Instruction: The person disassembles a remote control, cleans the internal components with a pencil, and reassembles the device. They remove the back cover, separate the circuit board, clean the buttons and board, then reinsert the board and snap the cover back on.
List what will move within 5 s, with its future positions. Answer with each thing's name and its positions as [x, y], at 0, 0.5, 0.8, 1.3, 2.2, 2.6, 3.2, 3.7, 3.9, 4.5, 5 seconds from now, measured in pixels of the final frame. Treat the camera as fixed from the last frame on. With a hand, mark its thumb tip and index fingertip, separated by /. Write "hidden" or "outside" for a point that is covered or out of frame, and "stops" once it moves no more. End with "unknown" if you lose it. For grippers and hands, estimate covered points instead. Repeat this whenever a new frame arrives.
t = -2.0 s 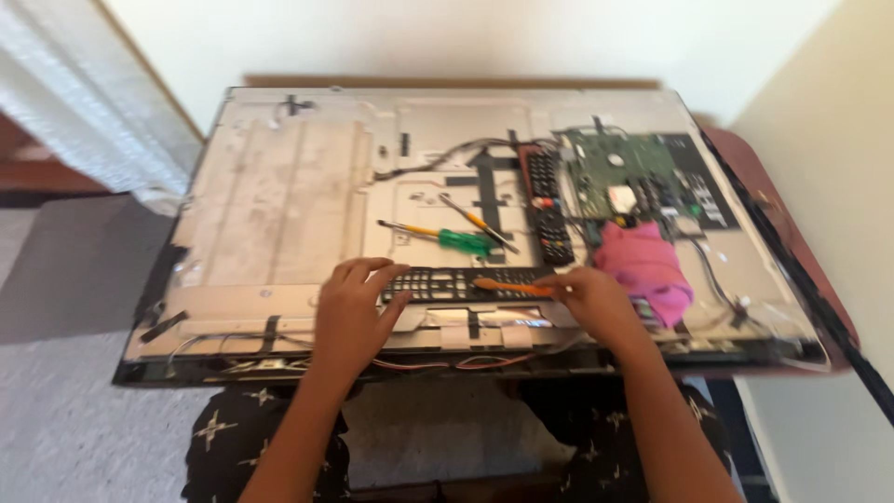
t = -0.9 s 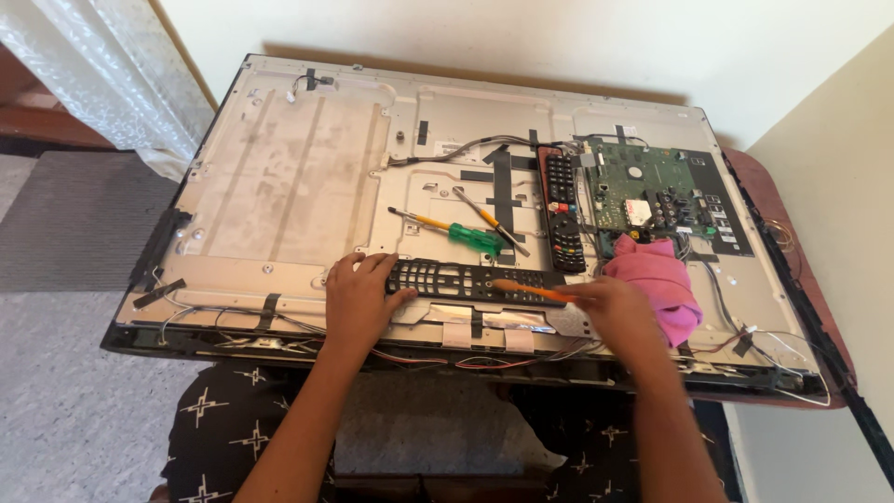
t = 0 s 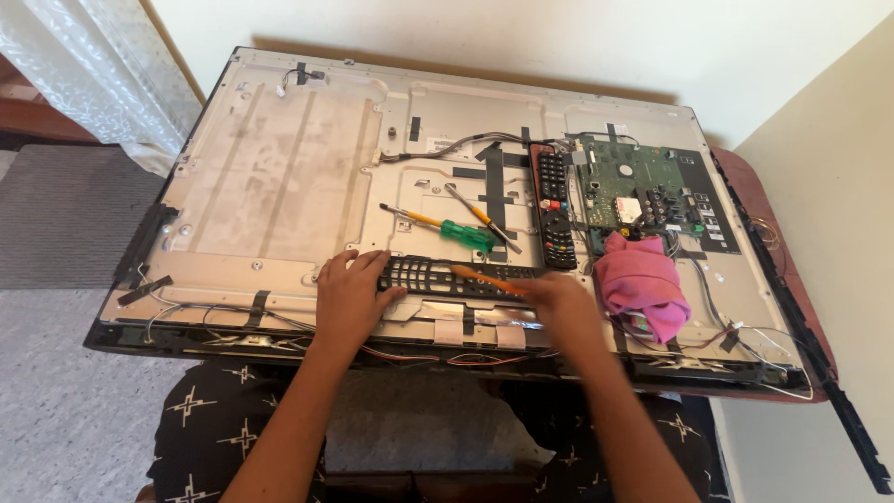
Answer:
orange toothbrush: [500, 284] [491, 281] [463, 275] [459, 282] [511, 285] [450, 282] [427, 285] [423, 290] [439, 274] [428, 287] [484, 278]
right hand: [526, 298]/[513, 284] [513, 306]/[504, 280] [487, 302]/[476, 275] [490, 303]/[480, 281] [543, 291]/[518, 279] [482, 299]/[464, 283] [467, 301]/[441, 283] [458, 312]/[436, 294] [473, 302]/[446, 279] [471, 310]/[442, 291] [518, 295]/[496, 278]

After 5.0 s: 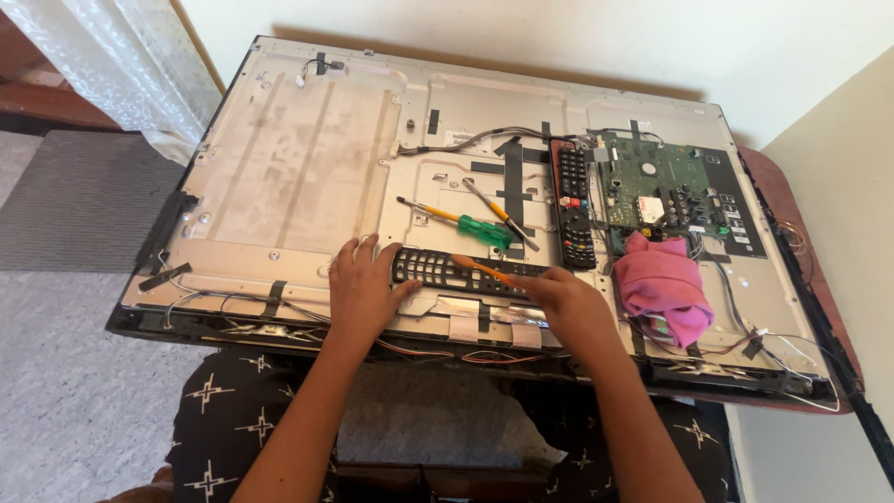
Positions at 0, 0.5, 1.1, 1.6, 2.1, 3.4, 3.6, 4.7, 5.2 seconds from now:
orange toothbrush: [499, 277] [503, 277] [499, 280] [566, 264] [561, 266] [540, 266] [474, 276] [486, 274] [484, 280]
right hand: [533, 295]/[511, 277] [535, 291]/[518, 280] [536, 295]/[517, 281] [572, 288]/[590, 262] [567, 307]/[588, 279] [562, 282]/[560, 267] [503, 288]/[495, 271] [525, 294]/[506, 273] [524, 295]/[504, 281]

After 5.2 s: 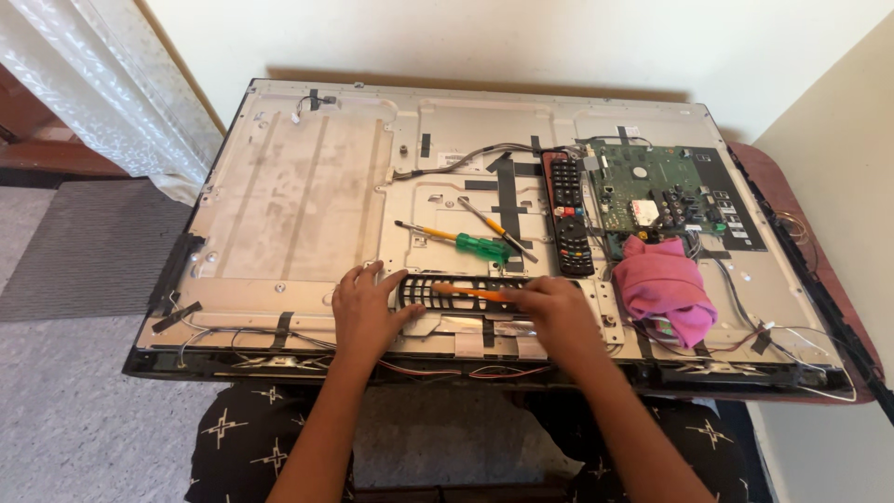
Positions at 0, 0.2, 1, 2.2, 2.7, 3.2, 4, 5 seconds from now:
orange toothbrush: [482, 293] [447, 298] [498, 301] [513, 286] [513, 285] [514, 284] [496, 290] [489, 293]
right hand: [522, 305]/[502, 293] [494, 313]/[468, 299] [543, 304]/[516, 294] [558, 291]/[533, 278] [563, 291]/[537, 279] [562, 291]/[537, 279] [542, 298]/[520, 288] [536, 301]/[511, 289]

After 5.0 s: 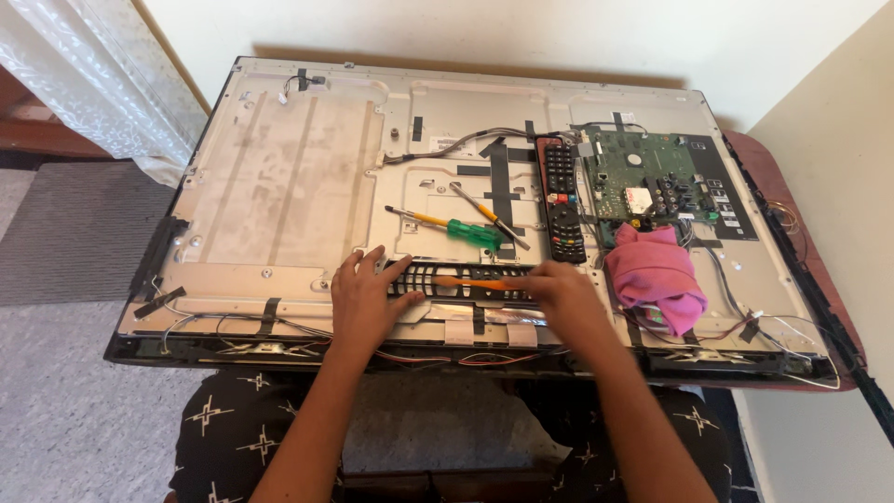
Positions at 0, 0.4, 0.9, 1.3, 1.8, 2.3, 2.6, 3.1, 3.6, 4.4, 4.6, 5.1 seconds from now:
orange toothbrush: [485, 284] [483, 291] [479, 295] [497, 294] [533, 295] [505, 286] [496, 279] [501, 286] [491, 282] [531, 275] [530, 276] [541, 279]
left hand: [422, 297]/[407, 259] [423, 298]/[406, 260] [422, 298]/[407, 260] [423, 298]/[408, 261] [422, 297]/[409, 257] [414, 299]/[425, 267] stops
right hand: [532, 293]/[507, 280] [529, 297]/[507, 283] [525, 302]/[503, 288] [543, 302]/[519, 288] [577, 302]/[555, 286] [550, 299]/[528, 280] [536, 291]/[517, 277] [546, 297]/[522, 281] [542, 293]/[515, 277] [581, 284]/[551, 271] [574, 287]/[549, 273] [590, 289]/[562, 272]

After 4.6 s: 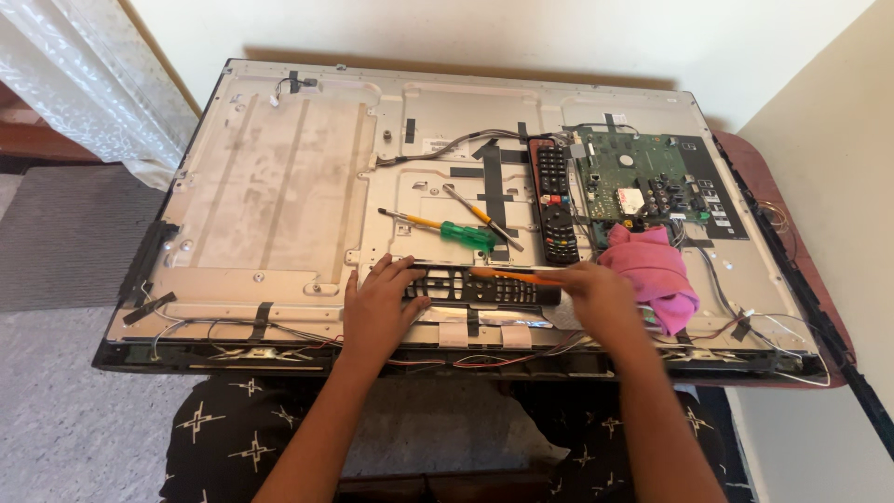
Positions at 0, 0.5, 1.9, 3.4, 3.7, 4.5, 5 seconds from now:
orange toothbrush: [522, 277] [534, 279] [516, 256] [542, 251] [535, 257] [541, 264] [522, 284]
left hand: [428, 302]/[419, 275] [427, 301]/[420, 275] outside outside outside [536, 398]/[527, 372] [446, 299]/[443, 271]
right hand: [567, 286]/[542, 273] [583, 288]/[554, 272] [563, 268]/[541, 252] [587, 265]/[568, 245] [579, 268]/[562, 249] [582, 275]/[564, 256] [565, 292]/[545, 279]

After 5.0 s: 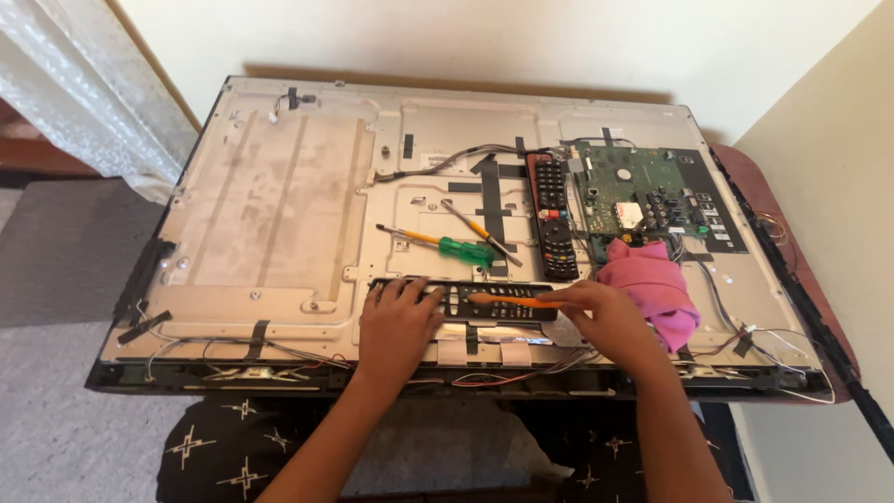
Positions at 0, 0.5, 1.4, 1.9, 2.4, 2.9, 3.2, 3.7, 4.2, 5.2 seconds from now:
orange toothbrush: [520, 300] [531, 309] [541, 305] [557, 297] [559, 296] [564, 298] [547, 294] [545, 295] [542, 301] [543, 308]
right hand: [563, 309]/[542, 295] [574, 320]/[549, 303] [585, 317]/[558, 300] [597, 310]/[577, 294] [602, 309]/[581, 290] [608, 314]/[588, 294] [587, 309]/[570, 292] [585, 310]/[565, 292] [587, 310]/[564, 292] [592, 318]/[567, 299]

